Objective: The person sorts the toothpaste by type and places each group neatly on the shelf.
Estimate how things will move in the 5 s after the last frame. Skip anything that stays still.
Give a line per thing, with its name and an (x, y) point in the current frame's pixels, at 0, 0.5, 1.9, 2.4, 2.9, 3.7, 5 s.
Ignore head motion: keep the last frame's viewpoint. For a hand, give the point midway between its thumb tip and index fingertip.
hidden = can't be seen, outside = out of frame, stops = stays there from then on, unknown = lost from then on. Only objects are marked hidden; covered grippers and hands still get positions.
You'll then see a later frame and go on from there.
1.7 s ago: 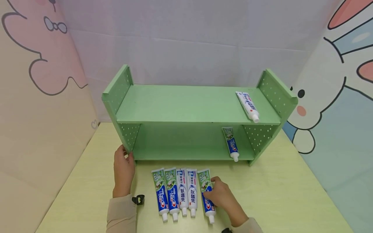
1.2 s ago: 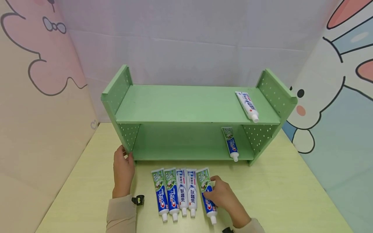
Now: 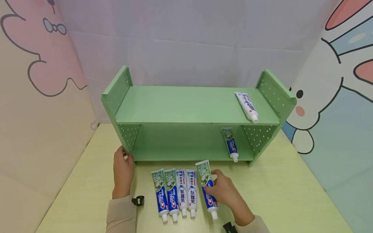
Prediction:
green and blue Crest toothpaste tube: (208, 188) (209, 181) (210, 166) (211, 160) (210, 155) (207, 148) (206, 145)
right hand: (207, 180) (208, 173) (210, 158) (211, 153) (209, 149) (207, 142) (206, 139)

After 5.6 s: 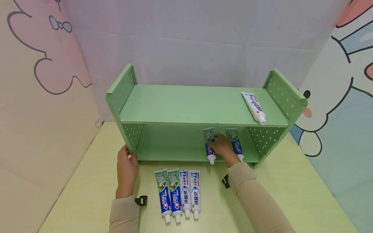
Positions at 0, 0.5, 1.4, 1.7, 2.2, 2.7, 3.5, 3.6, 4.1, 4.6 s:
right hand: (210, 139) (212, 140) (212, 140) (214, 140) (214, 140) (212, 144) (205, 156) (204, 157) (201, 164) (199, 172)

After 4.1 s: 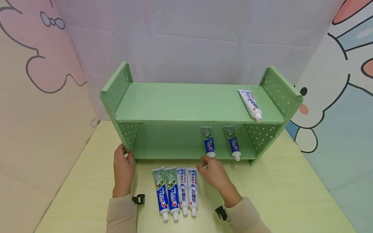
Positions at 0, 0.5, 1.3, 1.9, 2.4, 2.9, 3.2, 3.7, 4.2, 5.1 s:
right hand: (198, 162) (197, 170) (196, 181) (194, 188) (194, 186) (194, 185) (194, 184) (194, 184) (196, 183) (198, 183)

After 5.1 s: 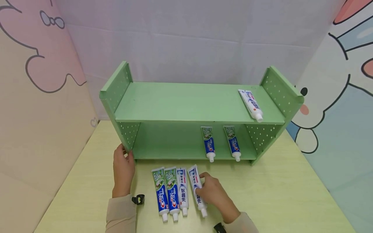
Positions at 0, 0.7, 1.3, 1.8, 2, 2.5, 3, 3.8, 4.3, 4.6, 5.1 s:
white toothpaste tube: (198, 190) (198, 188) (198, 184) (200, 179) (201, 177) (204, 170) (208, 156) (213, 138) (211, 130) (213, 124) (213, 117)
right hand: (197, 184) (197, 181) (197, 177) (199, 172) (200, 170) (203, 164) (209, 151) (214, 132) (213, 123) (214, 117) (214, 110)

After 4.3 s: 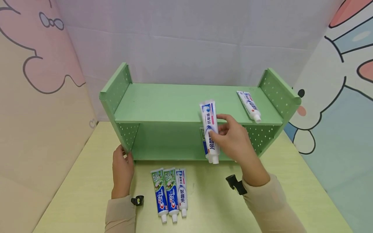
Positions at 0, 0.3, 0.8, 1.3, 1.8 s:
white toothpaste tube: (210, 131) (212, 125) (212, 118) (212, 113) hidden
right hand: (212, 124) (213, 118) (213, 111) (213, 106) unknown

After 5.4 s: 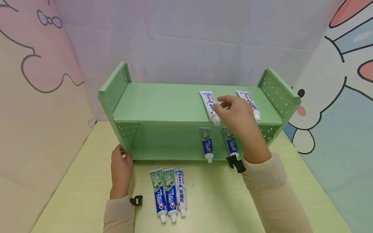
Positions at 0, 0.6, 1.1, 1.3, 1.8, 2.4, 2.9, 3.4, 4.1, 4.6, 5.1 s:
right hand: (214, 102) (210, 111) (204, 125) (202, 130) (199, 139) (194, 149) (192, 153) (191, 158) (188, 164) (187, 171) (187, 175)

